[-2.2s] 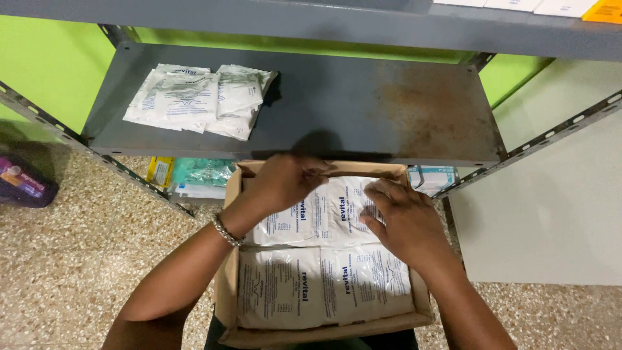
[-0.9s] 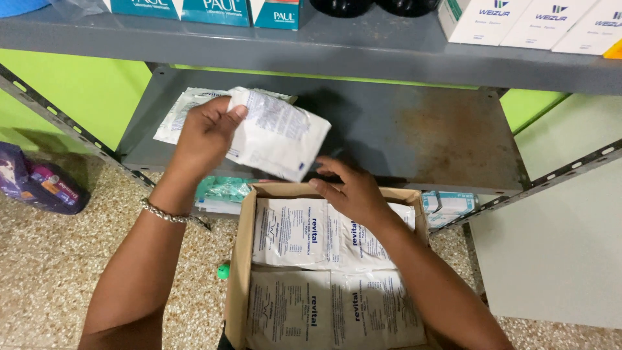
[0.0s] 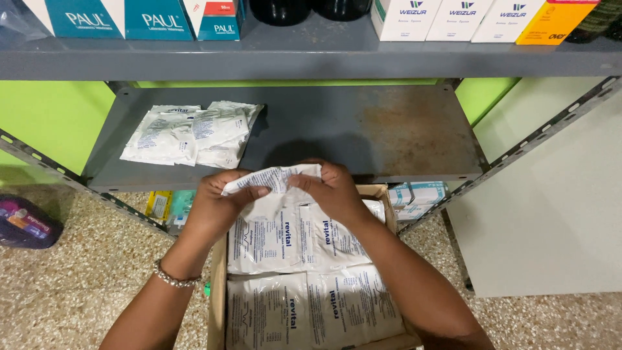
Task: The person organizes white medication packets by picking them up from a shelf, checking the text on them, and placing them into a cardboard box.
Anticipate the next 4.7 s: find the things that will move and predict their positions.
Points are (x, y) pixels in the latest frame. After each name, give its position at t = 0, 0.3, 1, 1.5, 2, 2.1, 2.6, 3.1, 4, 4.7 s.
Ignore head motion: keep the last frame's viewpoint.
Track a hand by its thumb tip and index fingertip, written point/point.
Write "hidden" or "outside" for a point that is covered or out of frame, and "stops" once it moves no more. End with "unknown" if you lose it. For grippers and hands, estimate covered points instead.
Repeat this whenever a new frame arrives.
white Revital packet: (273, 183) (274, 185) (280, 187) (290, 198) (319, 208) (323, 209) (349, 223) (350, 236) (347, 230) (343, 230)
left hand: (267, 192)/(265, 184) (266, 199)/(262, 193) (255, 191)/(262, 190) (264, 207)/(280, 169) (290, 216)/(296, 210) (292, 218)/(298, 207) (317, 235)/(300, 185) (319, 240)/(320, 196) (315, 238)/(314, 202) (206, 218)/(187, 177)
right hand: (288, 179)/(292, 174) (295, 173)/(296, 175) (317, 158)/(308, 164) (304, 199)/(293, 186) (348, 201)/(342, 196) (354, 202)/(351, 190) (389, 211)/(399, 177) (369, 259)/(365, 241) (369, 251)/(368, 250) (289, 332)/(278, 330)

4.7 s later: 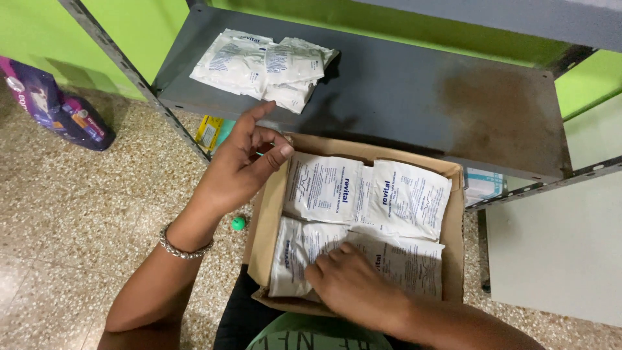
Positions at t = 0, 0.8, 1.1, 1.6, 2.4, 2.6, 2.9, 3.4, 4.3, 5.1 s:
white Revital packet: (294, 64) (294, 64) (294, 64) (299, 59) (345, 193) (343, 200) (375, 164) (368, 150) (361, 156) (401, 258)
white Revital packet: (309, 259) (316, 259) (322, 261) stops
left hand: (288, 150)/(273, 104) (316, 156)/(317, 131) (276, 99)/(270, 71) (278, 56)/(279, 59) (340, 204)/(339, 189) (347, 202)/(343, 190) (363, 186)/(364, 183) (342, 174)/(342, 168) (315, 154)/(321, 154) (376, 254)/(383, 242)
right hand: (328, 278)/(319, 274) (307, 280)/(292, 262) (319, 260)/(332, 196) (318, 254)/(327, 195) (384, 186)/(386, 183) (369, 196)/(369, 185) (406, 154)/(417, 140) (386, 159)/(396, 171) (400, 159)/(399, 157) (444, 241)/(448, 205)

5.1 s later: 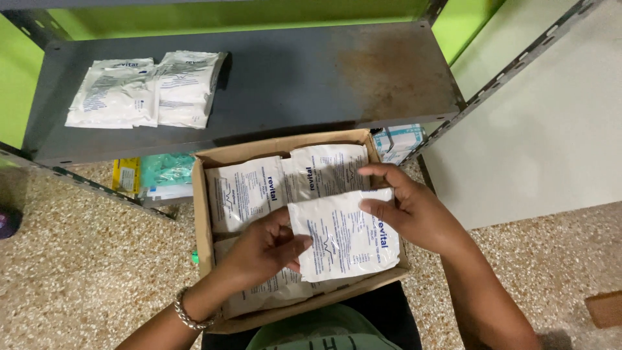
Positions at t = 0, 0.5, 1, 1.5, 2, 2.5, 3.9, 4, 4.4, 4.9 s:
white Revital packet: (345, 233) (348, 242) (344, 247) (343, 254) (348, 250) stops
white Revital packet: (114, 99) (114, 99) (114, 99) (114, 99) (100, 91) (111, 88) (289, 190) (300, 174) (297, 199) (293, 197)
left hand: (308, 242)/(314, 227) (312, 247)/(312, 229) (320, 281)/(330, 270) (305, 266)/(311, 256) (141, 119)/(136, 90) (88, 73)/(90, 76) (264, 173)/(264, 171) (284, 189)/(282, 181) (278, 186)/(282, 184) (281, 199)/(268, 176)
right hand: (365, 207)/(360, 172) (366, 230)/(357, 210) (348, 262)/(342, 253) (309, 219)/(300, 200) (308, 218)/(297, 198) (308, 219)/(298, 198) (315, 190)/(324, 183) (324, 164)/(335, 160) (323, 170)/(331, 159) (310, 182)/(322, 161)

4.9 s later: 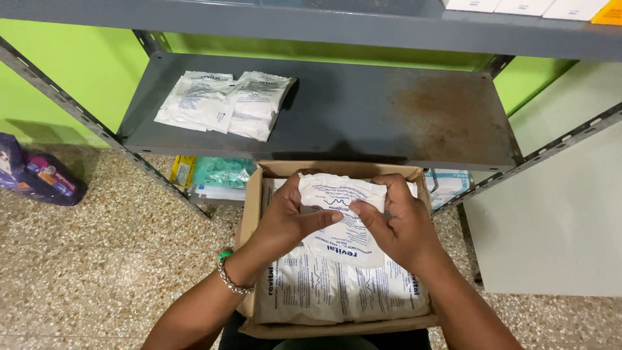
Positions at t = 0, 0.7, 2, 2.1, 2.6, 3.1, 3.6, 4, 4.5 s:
white Revital packet: (342, 218) (354, 168) (315, 204) (321, 197) (312, 201) (304, 204) (304, 188) stops
white Revital packet: (196, 105) (196, 105) (196, 105) (196, 105) (196, 105) (196, 105) (196, 105) (193, 99) (306, 150)
left hand: (329, 218)/(319, 194) (285, 158)/(278, 143) (293, 192)/(286, 187) (293, 183)/(298, 167) (298, 220)/(299, 192) (284, 229)/(289, 203) (255, 142)/(251, 119) (208, 112)/(206, 104) (281, 136)/(271, 123)
right hand: (360, 207)/(374, 189) (377, 169)/(393, 161) (349, 187)/(345, 178) (359, 182)/(355, 173) (352, 181)/(352, 166) (334, 221)/(332, 217) (331, 200)/(329, 198) (329, 201)/(327, 201) (332, 188)/(331, 164)

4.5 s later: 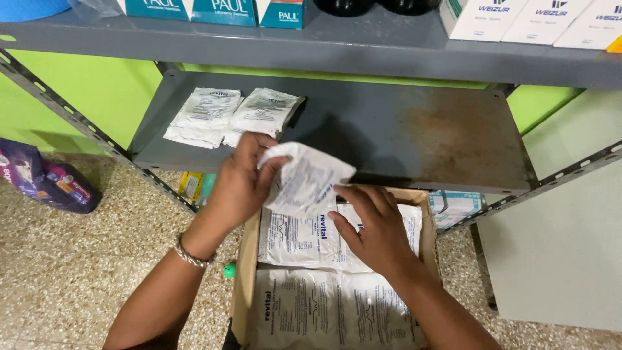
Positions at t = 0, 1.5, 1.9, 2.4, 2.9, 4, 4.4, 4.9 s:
white Revital packet: (304, 178) (341, 229) (341, 231) (347, 220) (348, 218) (346, 217) (347, 218) (350, 213)
left hand: (282, 161)/(272, 147) (327, 230)/(325, 221) (332, 213)/(326, 206) (333, 216)/(330, 210) (329, 220)/(322, 212) (327, 222)/(322, 215) (328, 222)/(323, 217) (333, 212)/(330, 208)
right hand: (332, 214)/(332, 190) (350, 222)/(355, 208) (354, 228)/(360, 210) (352, 217)/(369, 188) (353, 216)/(371, 194) (348, 218)/(364, 190) (346, 220)/(361, 195) (377, 196)/(366, 192)

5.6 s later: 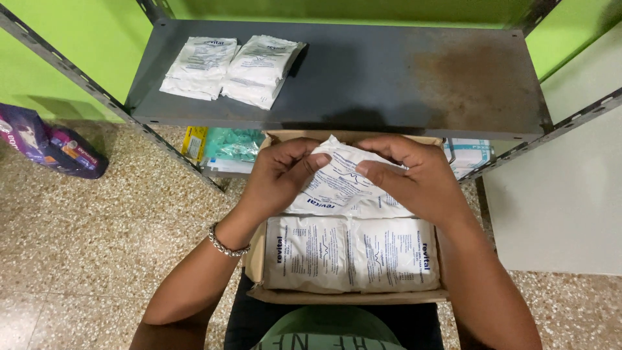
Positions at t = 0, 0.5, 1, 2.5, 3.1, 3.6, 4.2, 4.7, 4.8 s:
white Revital packet: (338, 178) (397, 172) (392, 183) (387, 197) stops
white Revital packet: (202, 59) (202, 59) (202, 59) (197, 60) (244, 52) (338, 140) (341, 161) (341, 177) (342, 174)
left hand: (327, 159)/(332, 153) (356, 154)/(355, 134) (381, 204)/(387, 168) (221, 74)/(217, 73) (212, 61)/(205, 42) (333, 143)/(319, 140) (335, 157)/(332, 154) (341, 165)/(340, 155) (336, 165)/(336, 154)
right hand: (367, 166)/(359, 145) (452, 173)/(442, 166) (395, 202)/(399, 176) (349, 127)/(346, 123) (342, 135)/(337, 123) (357, 131)/(351, 113) (360, 145)/(357, 130) (355, 156)/(354, 146) (352, 158)/(356, 148)

